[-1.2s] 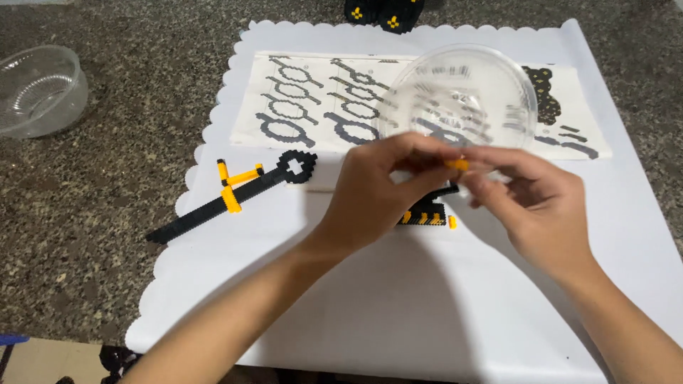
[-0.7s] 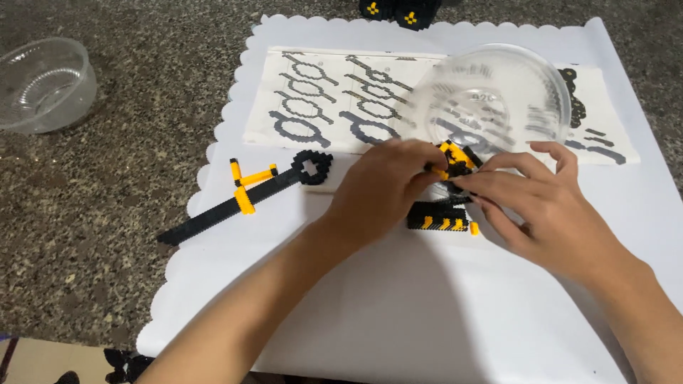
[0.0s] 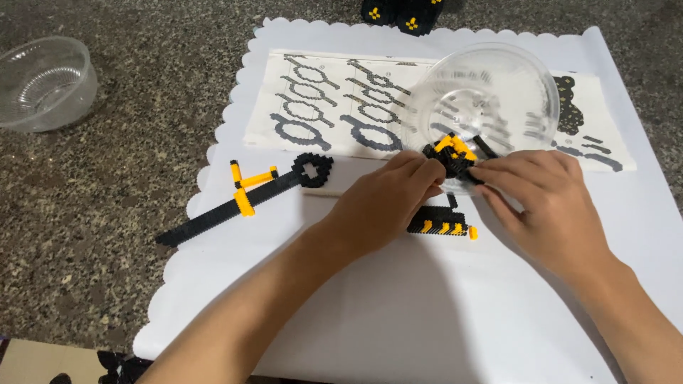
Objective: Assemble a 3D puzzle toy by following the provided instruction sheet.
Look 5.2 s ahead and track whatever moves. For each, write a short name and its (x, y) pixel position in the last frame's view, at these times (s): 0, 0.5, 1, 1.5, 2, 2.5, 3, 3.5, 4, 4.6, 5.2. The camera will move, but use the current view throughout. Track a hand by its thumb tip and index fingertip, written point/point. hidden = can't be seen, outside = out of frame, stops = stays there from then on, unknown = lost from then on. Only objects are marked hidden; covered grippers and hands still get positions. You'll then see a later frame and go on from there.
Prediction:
small yellow brick: (449, 187) (458, 195) (472, 202) (466, 215) (439, 215) (415, 216) (422, 222) (423, 222) (423, 221) (426, 220) (429, 219)
small white plastic hammer: (326, 194) (326, 194) (326, 194) (326, 194) (326, 194) (326, 194) (326, 194) (326, 194) (326, 194) (326, 194) (386, 192)
left hand: (431, 189)/(430, 187) (454, 191)/(457, 189) (460, 203)/(467, 195) (455, 199)/(450, 206) (425, 197)/(430, 194) (413, 219)/(418, 216) (415, 223)/(419, 221) (412, 222)/(415, 223) (411, 220)/(413, 228) (408, 219)/(407, 232) (385, 198)/(381, 190)
right hand: (479, 188)/(474, 174) (467, 198)/(460, 177) (477, 205)/(472, 176) (471, 219)/(462, 173) (472, 214)/(464, 220) (479, 211)/(468, 214) (434, 231)/(433, 207) (433, 230)/(432, 202) (433, 229)/(431, 206) (436, 228)/(433, 202) (441, 228)/(427, 194)

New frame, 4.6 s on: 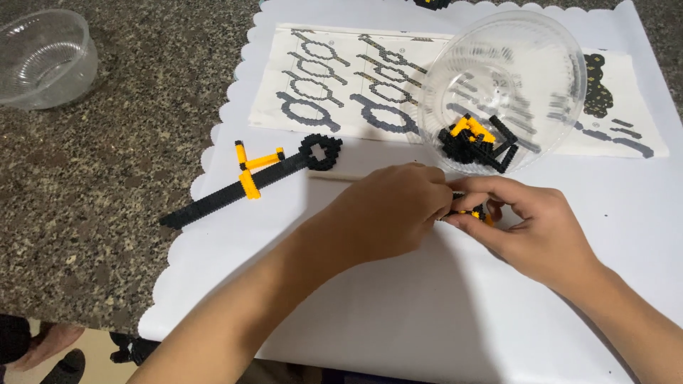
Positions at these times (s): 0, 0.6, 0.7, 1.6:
small white plastic hammer: (341, 177) (403, 180) (406, 180) (478, 198)
left hand: (425, 209)/(422, 222) (399, 186)/(396, 178) (400, 180)/(393, 182) (459, 201)/(470, 195)
right hand: (455, 219)/(452, 192) (460, 219)/(446, 183) (458, 222)/(448, 188) (452, 219)/(482, 224)

